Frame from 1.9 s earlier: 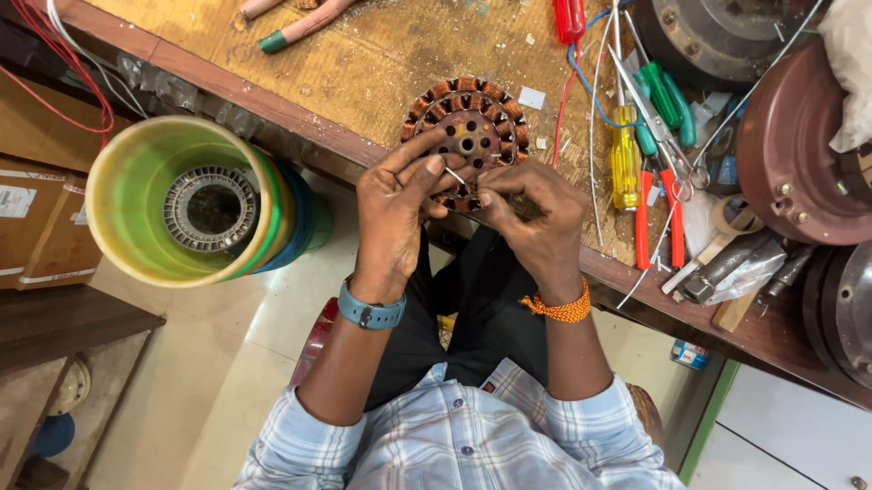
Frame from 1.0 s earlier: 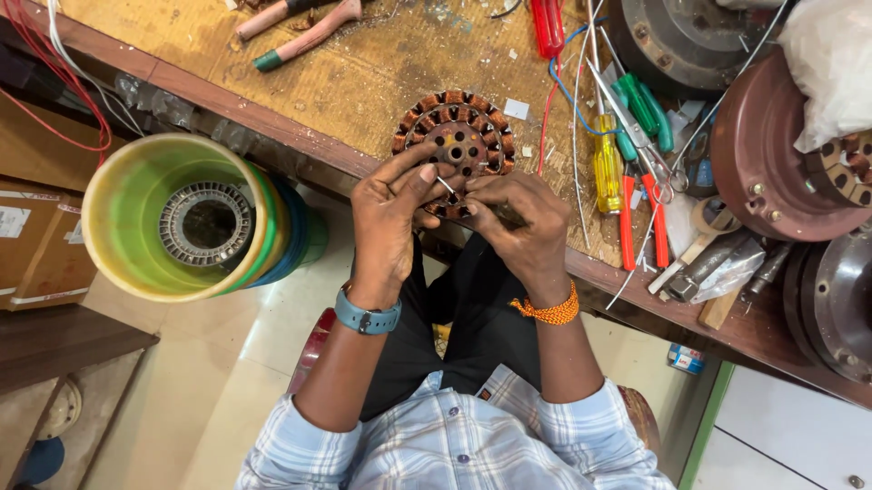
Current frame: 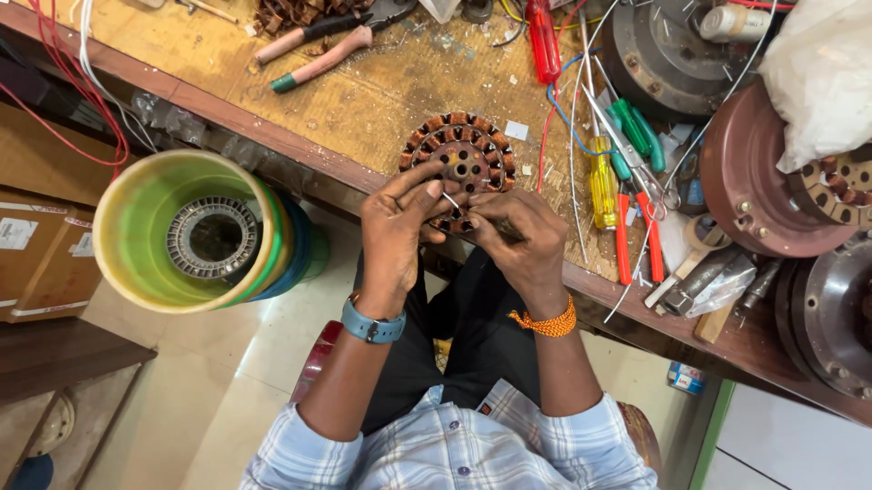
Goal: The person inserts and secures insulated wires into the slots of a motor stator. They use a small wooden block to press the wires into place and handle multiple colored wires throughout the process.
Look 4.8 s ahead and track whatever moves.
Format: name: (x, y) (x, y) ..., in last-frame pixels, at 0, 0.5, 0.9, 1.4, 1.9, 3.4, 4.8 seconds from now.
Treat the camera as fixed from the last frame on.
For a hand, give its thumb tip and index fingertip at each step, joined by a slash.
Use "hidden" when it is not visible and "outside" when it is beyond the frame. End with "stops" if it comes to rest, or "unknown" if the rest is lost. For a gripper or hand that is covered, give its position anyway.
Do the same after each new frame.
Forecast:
left hand: (437, 185)/(440, 162) (445, 194)/(420, 150) (454, 195)/(404, 144) (453, 211)/(430, 160) (454, 220)/(457, 205) stops

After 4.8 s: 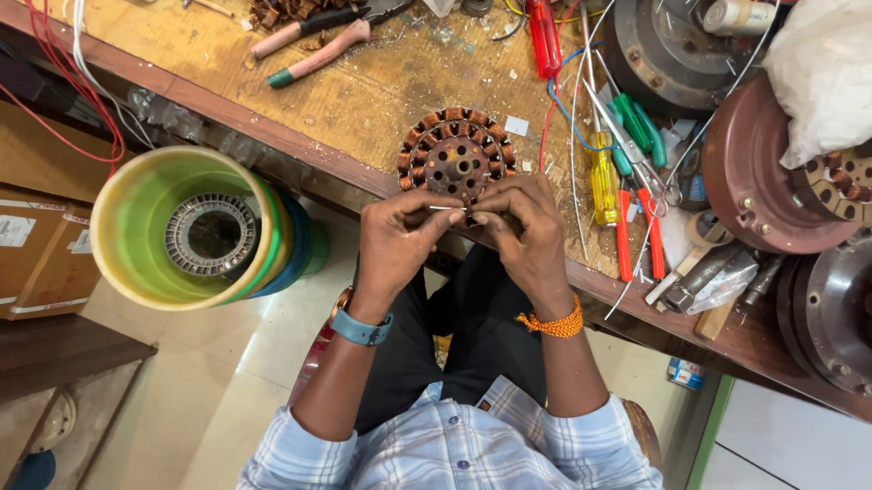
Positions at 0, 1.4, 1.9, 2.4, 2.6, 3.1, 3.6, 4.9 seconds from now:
short white-sleeved wire: (446, 208) (446, 212) (459, 207) (494, 218) stops
left hand: (457, 212)/(458, 203) (453, 218)/(453, 207) (436, 217)/(436, 193) (465, 192)/(464, 177) (473, 181)/(479, 163) (499, 183)/(508, 162) (499, 186)/(509, 163) (495, 159)/(490, 126)
right hand: (478, 215)/(481, 208) (472, 212)/(477, 207) (476, 208)/(483, 199) (533, 203)/(508, 178) (536, 193)/(522, 180) (510, 183)/(521, 172) (510, 181)/(517, 169) (512, 175)/(514, 153)

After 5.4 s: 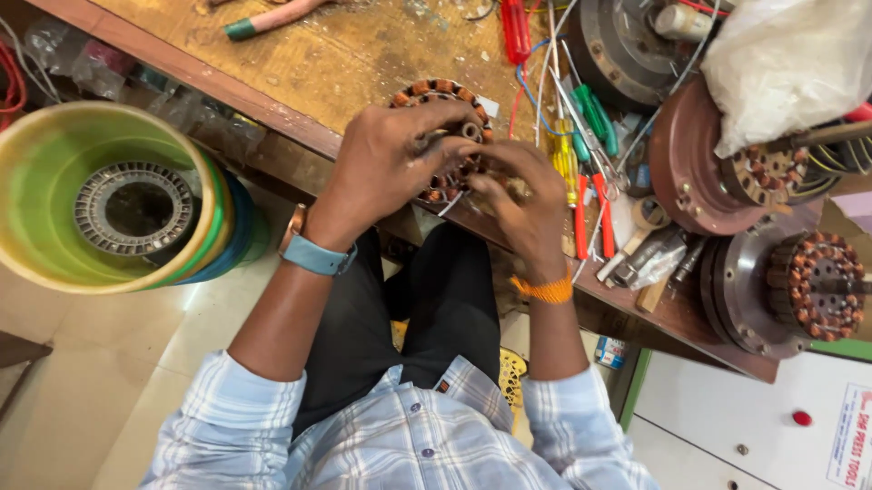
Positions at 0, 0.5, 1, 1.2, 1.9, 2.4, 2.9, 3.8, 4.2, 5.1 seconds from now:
left hand: (472, 151)/(470, 116) (438, 135)/(431, 116) (463, 199)/(464, 181) (451, 192)/(447, 176) (449, 202)/(443, 175) (474, 216)/(470, 179) (479, 199)/(476, 182) (494, 171)/(488, 162) (477, 166)/(478, 152) (409, 171)/(397, 143)
right hand: (473, 182)/(485, 154) (473, 203)/(475, 198) (486, 191)/(482, 185) (488, 184)/(488, 176) (485, 192)/(482, 176) (490, 194)/(485, 179) (484, 200)/(480, 183) (507, 170)/(505, 162) (479, 184)/(490, 144) (475, 159)/(485, 157)

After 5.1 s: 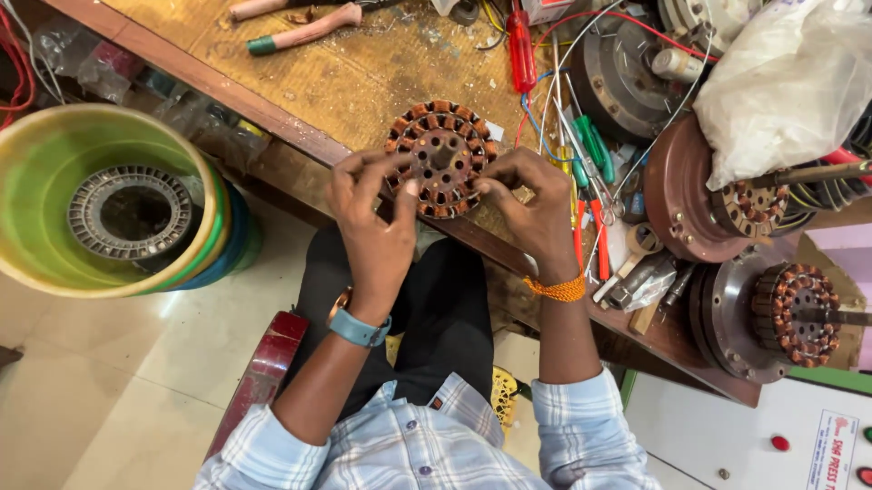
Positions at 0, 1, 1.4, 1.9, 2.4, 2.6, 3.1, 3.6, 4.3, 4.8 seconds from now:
left hand: (413, 187)/(403, 160) (474, 212)/(487, 166) (465, 210)/(470, 180) (457, 206)/(456, 186) (452, 199)/(456, 188) (456, 198)/(458, 187) (468, 197)/(471, 184) (468, 205)/(480, 188) stops
right hand: (477, 179)/(486, 178) (499, 179)/(497, 184) (480, 186)/(477, 191) (473, 190)/(473, 192) (476, 209)/(525, 166) (486, 250)/(505, 235) (498, 219)/(492, 191) (507, 193)/(491, 213) (522, 194)/(494, 208) (500, 212)/(505, 206)

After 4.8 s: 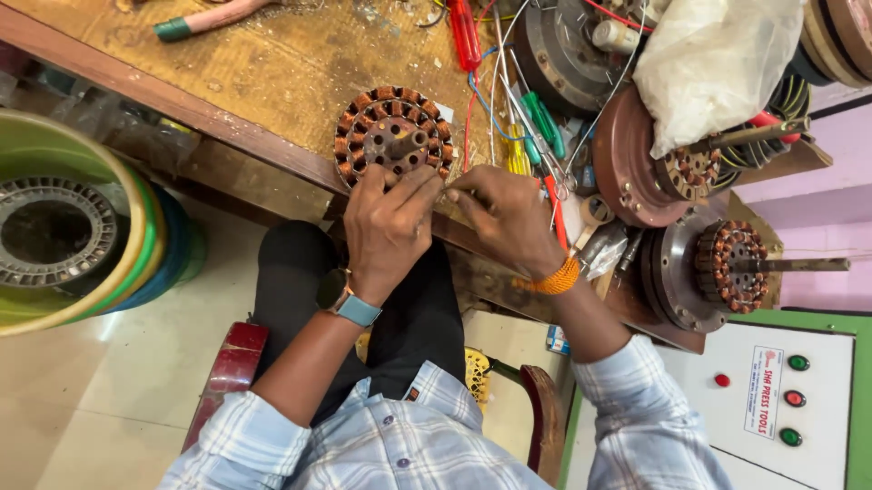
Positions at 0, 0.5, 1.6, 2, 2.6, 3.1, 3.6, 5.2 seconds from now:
left hand: (423, 198)/(436, 177) (425, 201)/(436, 178) (424, 203)/(436, 184) (426, 203)/(435, 182) (423, 201)/(432, 180) (424, 200)/(433, 180) (423, 205)/(436, 179) (34, 24)/outside
right hand: (458, 196)/(463, 189) (469, 204)/(460, 183) (468, 180)/(460, 190) (468, 203)/(454, 189) (468, 194)/(466, 174) (475, 174)/(458, 186) (460, 195)/(464, 193) (521, 146)/(523, 136)

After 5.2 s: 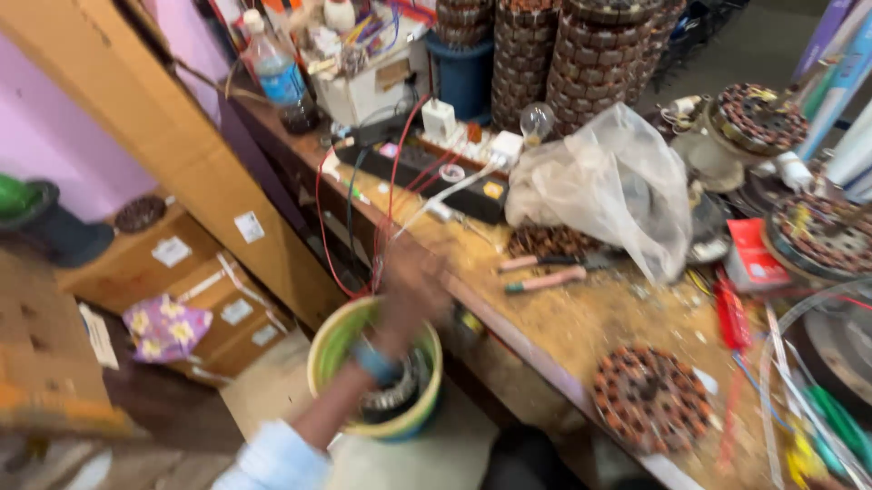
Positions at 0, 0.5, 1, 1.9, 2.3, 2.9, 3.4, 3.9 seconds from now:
bundle of multicolored wires with white sleeves: hidden (319, 34) (283, 50) (601, 457) (574, 467) (572, 474) (573, 456) (611, 464)
small set of red, yellow and blue wires: hidden hidden hidden hidden hidden (555, 458) (542, 453) outside
left hand: (444, 265)/(455, 241) (349, 40)/(345, 5) (265, 75)/(258, 50) outside/(542, 478) outside/(546, 481) (544, 436)/(560, 428) (541, 474)/(553, 433) outside

